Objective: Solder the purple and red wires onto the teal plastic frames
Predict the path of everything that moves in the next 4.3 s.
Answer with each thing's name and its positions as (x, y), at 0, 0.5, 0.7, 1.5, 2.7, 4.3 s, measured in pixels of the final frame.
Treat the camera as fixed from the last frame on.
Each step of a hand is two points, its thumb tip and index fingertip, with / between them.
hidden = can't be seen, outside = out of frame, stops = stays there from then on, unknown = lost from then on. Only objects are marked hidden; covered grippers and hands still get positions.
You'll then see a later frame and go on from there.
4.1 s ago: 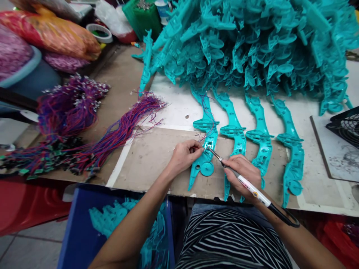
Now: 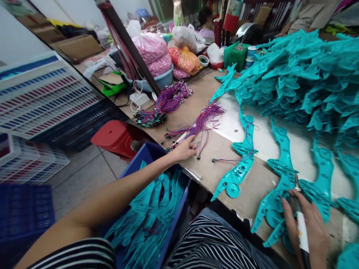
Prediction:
purple and red wire lead: hidden (189, 99) (192, 92) (197, 97) (186, 118) (209, 73)
left hand: (195, 154)/(198, 139) (179, 93)/(182, 96) (178, 78)/(180, 79) (198, 83)/(193, 82) (185, 127)/(183, 125) (223, 1)/(218, 13)

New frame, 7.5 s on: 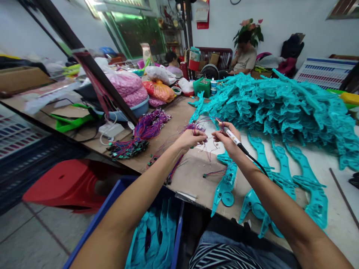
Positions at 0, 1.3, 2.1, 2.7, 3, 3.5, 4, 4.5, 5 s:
white soldering iron: (231, 135) (225, 146) (258, 142) outside (299, 202) (339, 195) outside (278, 160) (315, 209)
teal plastic frame: (282, 180) (282, 180) (282, 180) (282, 180) (282, 180) (301, 189) (308, 188) (306, 187) (310, 192)
purple and red wire lead: (208, 140) (206, 138) (215, 123) (290, 182) (265, 172) (283, 182) (292, 199) (265, 164) (271, 163)
left hand: (209, 138)/(206, 138) (208, 135)/(201, 136) (198, 125)/(195, 122) (268, 178)/(256, 176) (261, 177)/(250, 171) (269, 186)/(255, 187) (271, 200)/(264, 203) (264, 182)/(254, 182) (268, 191)/(265, 193)
right hand: (216, 132)/(219, 125) (213, 143)/(212, 134) (234, 134)/(237, 123) (333, 196)/(332, 184) (284, 189)/(277, 181) (308, 181)/(301, 172) (330, 209)/(318, 197) (277, 152)/(265, 150) (298, 197)/(292, 184)

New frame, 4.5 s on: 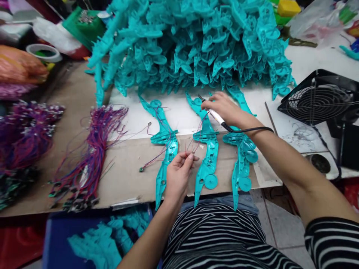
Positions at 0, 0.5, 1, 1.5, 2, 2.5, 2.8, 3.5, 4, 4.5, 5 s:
white soldering iron: (217, 117) (250, 152) (274, 161) (340, 165) (336, 163) (287, 193) (269, 195) (266, 199) (269, 189) (260, 175) (246, 161)
teal plastic frame: (246, 114) (246, 114) (268, 128) (262, 128) stops
purple and red wire lead: (201, 129) (208, 124) (212, 121) (218, 121) (216, 121) (210, 124) stops
left hand: (197, 154)/(192, 155) (209, 157)/(208, 158) (213, 160)/(210, 160) (223, 159)/(211, 158) (222, 158)/(212, 156) (217, 155)/(214, 157) (216, 156)/(215, 158) stops
right hand: (212, 108)/(201, 110) (238, 147)/(232, 137) (265, 152)/(263, 142) (321, 145)/(313, 144) (319, 145)/(312, 144) (258, 172)/(252, 170) (242, 175)/(237, 170) (240, 177)/(236, 173) (243, 170)/(239, 163) (238, 161)/(235, 151) (229, 149)/(228, 138)

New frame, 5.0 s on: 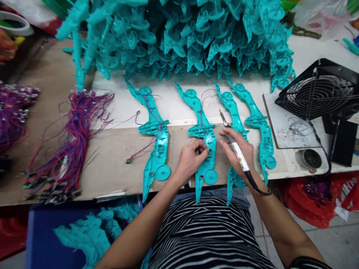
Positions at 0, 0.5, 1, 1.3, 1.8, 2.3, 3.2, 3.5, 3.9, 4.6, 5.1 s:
white soldering iron: (238, 154) (228, 158) (246, 189) (253, 199) (253, 202) (253, 202) (252, 202) (253, 202) (249, 204) (255, 201) (255, 202)
left hand: (206, 150)/(207, 151) (205, 152)/(206, 142) (202, 158)/(204, 157) (202, 157)/(204, 160) stops
right hand: (221, 142)/(220, 130) (213, 145)/(206, 136) (228, 178)/(220, 159) (230, 180)/(221, 173) (231, 182)/(223, 176) (231, 182)/(223, 176) (231, 182)/(223, 175) (231, 182)/(223, 177) (229, 184)/(221, 178) (235, 180)/(227, 173) (233, 181)/(226, 175)

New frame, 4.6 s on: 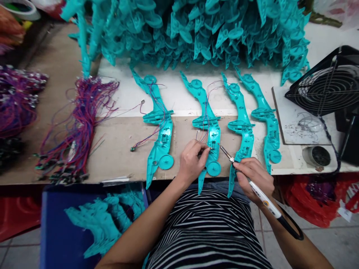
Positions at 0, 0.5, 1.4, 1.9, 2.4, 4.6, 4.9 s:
white soldering iron: (259, 193) (259, 194) (258, 190) (261, 180) (249, 149) hidden (237, 142)
teal plastic frame: (208, 123) (208, 123) (208, 123) (208, 123) (212, 123) (151, 115) (151, 115)
purple and red wire lead: (206, 107) (206, 106) (206, 107) (208, 107) (211, 106) (151, 91) (151, 91)
left hand: (208, 148)/(208, 152) (208, 149)/(209, 152) (208, 150)/(208, 154) (209, 152)/(209, 156) (221, 146)/(206, 126) outside unknown
right hand: (238, 172)/(230, 164) (236, 173)/(230, 166) (238, 169)/(231, 162) (241, 164)/(235, 157) (237, 139)/(239, 127) unknown

